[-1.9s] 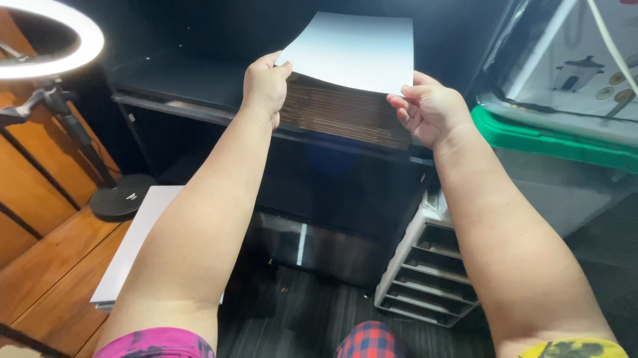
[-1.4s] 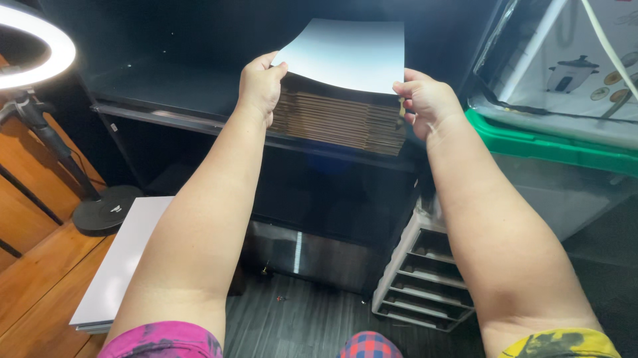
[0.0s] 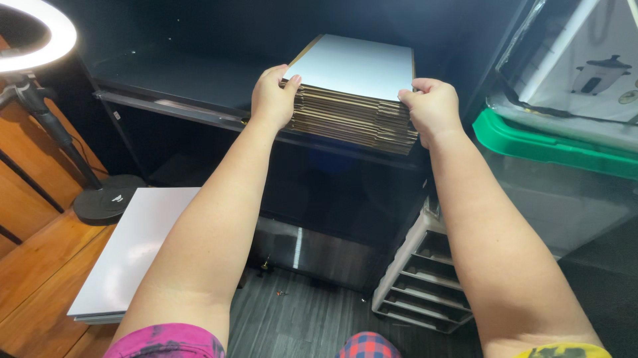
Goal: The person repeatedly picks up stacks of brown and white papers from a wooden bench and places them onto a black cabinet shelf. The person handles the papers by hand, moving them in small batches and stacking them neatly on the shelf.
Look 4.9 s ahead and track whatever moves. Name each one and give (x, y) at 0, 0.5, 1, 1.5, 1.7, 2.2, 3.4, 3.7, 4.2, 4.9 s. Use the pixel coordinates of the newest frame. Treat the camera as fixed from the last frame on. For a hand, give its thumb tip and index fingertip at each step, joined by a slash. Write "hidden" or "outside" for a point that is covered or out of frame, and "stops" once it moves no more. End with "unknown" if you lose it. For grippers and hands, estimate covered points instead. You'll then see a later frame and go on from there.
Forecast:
white glossy paper sheet: (356, 66) (355, 66) (356, 66) (358, 65) (359, 64) (352, 91) stops
white glossy paper sheet: (135, 247) (135, 247) (135, 247) (135, 247) (135, 247) (135, 247) (135, 247) (135, 247) (135, 247) (118, 257)
left hand: (296, 75)/(288, 67) (296, 77)/(289, 69) (291, 78)/(289, 67) (287, 81)/(289, 71) (282, 83)/(288, 74) (276, 138)/(274, 118) (132, 292)/(104, 284) (131, 292)/(93, 284) (114, 294)/(76, 297) (103, 289)/(79, 288)
right hand: (400, 92)/(412, 82) (398, 93)/(407, 86) (394, 98)/(399, 93) (400, 101)/(400, 99) (401, 101)/(401, 99) (418, 108)/(419, 106) (217, 298)/(219, 273) (217, 311)/(219, 283) (198, 315)/(211, 279) (197, 304)/(213, 278)

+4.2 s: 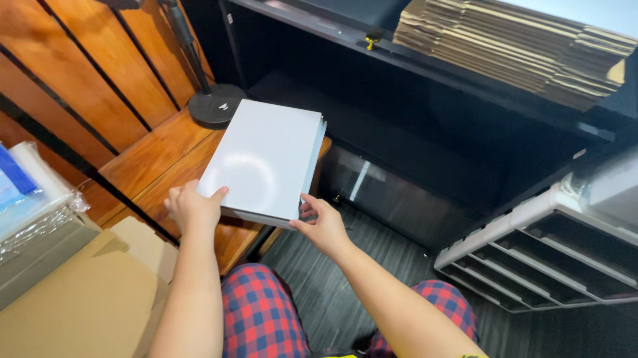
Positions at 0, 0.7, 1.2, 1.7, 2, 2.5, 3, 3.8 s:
white glossy paper sheet: (265, 156) (255, 155) (255, 155) (256, 152) (261, 155) (268, 169) (269, 172) (259, 140)
left hand: (225, 189)/(197, 183) (215, 182)/(197, 176) (210, 181)/(196, 176) (212, 179)/(197, 177) (223, 194)/(205, 192) (249, 222)/(233, 219) (249, 222)/(224, 211) (227, 201)/(202, 172)
right hand: (291, 224)/(303, 196) (291, 215)/(305, 196) (293, 214)/(304, 196) (302, 203)/(312, 189) (313, 206)/(322, 189) (333, 200)/(335, 180) (333, 194)/(335, 180) (329, 175)/(327, 152)

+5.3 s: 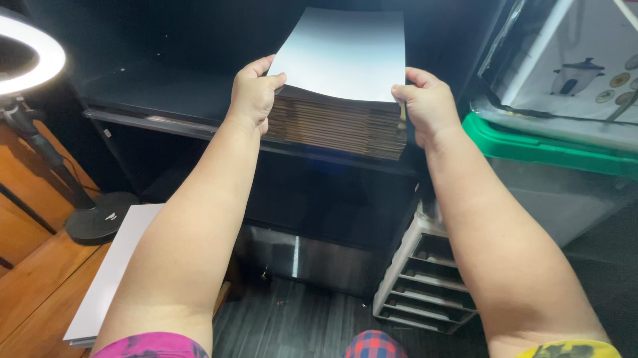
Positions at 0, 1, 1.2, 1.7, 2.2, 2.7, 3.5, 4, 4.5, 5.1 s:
white glossy paper sheet: (345, 55) (343, 75) (344, 75) (345, 76) (344, 74) (344, 76) (345, 76) (344, 76) stops
left hand: (286, 77)/(275, 56) (288, 90)/(281, 83) (289, 92)/(282, 84) (284, 94)/(280, 85) (282, 94)/(280, 84) (282, 95)/(279, 83) (283, 94)/(287, 85) (284, 94)/(284, 83) (280, 94)/(281, 85) (274, 91)/(275, 83)
right hand: (392, 93)/(388, 72) (385, 101)/(388, 88) (390, 102)/(397, 93) (388, 105)/(397, 97) (382, 118)/(396, 96) (387, 116)/(400, 93) (394, 112)/(399, 101) (394, 110)/(396, 104) (389, 105)/(389, 100) (389, 108)/(391, 107)

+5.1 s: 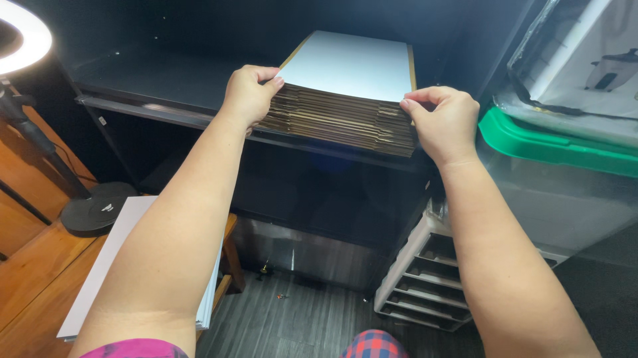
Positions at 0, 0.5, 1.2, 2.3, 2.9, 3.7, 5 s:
white glossy paper sheet: (351, 65) (353, 66) (354, 65) (346, 97) stops
left hand: (280, 79)/(281, 71) (280, 79)/(280, 75) (280, 81)/(279, 76) (177, 280)/(162, 270) (163, 315)/(145, 299) (171, 323)/(152, 300) (159, 317)/(141, 307)
right hand: (404, 101)/(406, 99) (402, 103)/(404, 100) (403, 103)/(404, 104) (317, 199)/(317, 194) (197, 304)/(196, 285) (187, 327)/(187, 293) (184, 316)/(187, 293)

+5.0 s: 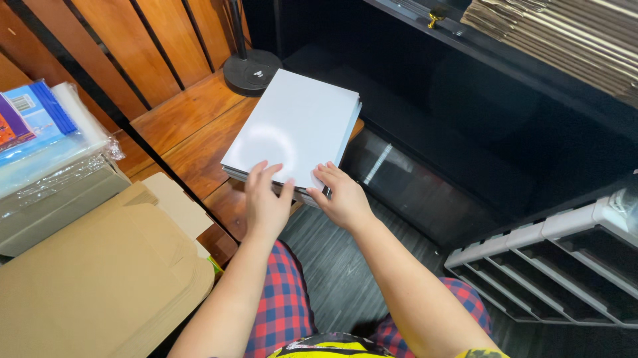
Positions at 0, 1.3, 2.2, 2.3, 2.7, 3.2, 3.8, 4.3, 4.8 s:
white glossy paper sheet: (294, 127) (297, 129) (312, 140) (312, 142) (312, 150) (312, 156) (316, 137) outside outside
left hand: (293, 182)/(281, 167) (275, 181)/(267, 181) (255, 178)/(240, 174) (260, 181)/(244, 172) (267, 199)/(252, 183) (268, 203)/(258, 189) (260, 187)/(254, 167) (290, 86)/(282, 34) outside
right hand: (310, 190)/(314, 173) (315, 182)/(330, 170) (351, 186)/(355, 166) (353, 189)/(356, 169) (360, 194)/(359, 173) (358, 193)/(357, 180) (365, 182)/(359, 163) (462, 102)/(451, 67) outside

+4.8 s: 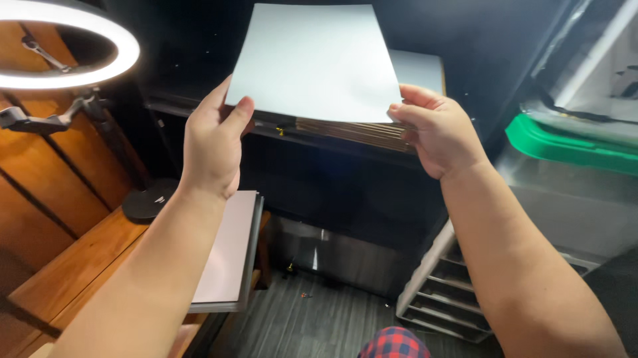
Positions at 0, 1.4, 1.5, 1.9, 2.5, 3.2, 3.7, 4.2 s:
white glossy paper sheet: (314, 62) (388, 69) (388, 71) stops
left hand: (249, 98)/(240, 74) (333, 74)/(327, 68) (330, 74)/(324, 69) (331, 79)/(324, 76) (331, 89)/(320, 80) (327, 90)/(320, 82) (328, 91)/(321, 81) (323, 88)/(320, 80)
right hand: (391, 109)/(392, 85) (420, 95)/(428, 80) (421, 96)/(427, 82) (428, 99)/(433, 89) (430, 103)/(435, 102) (432, 98)/(437, 100) (436, 98)/(437, 95) (434, 102)/(437, 98)

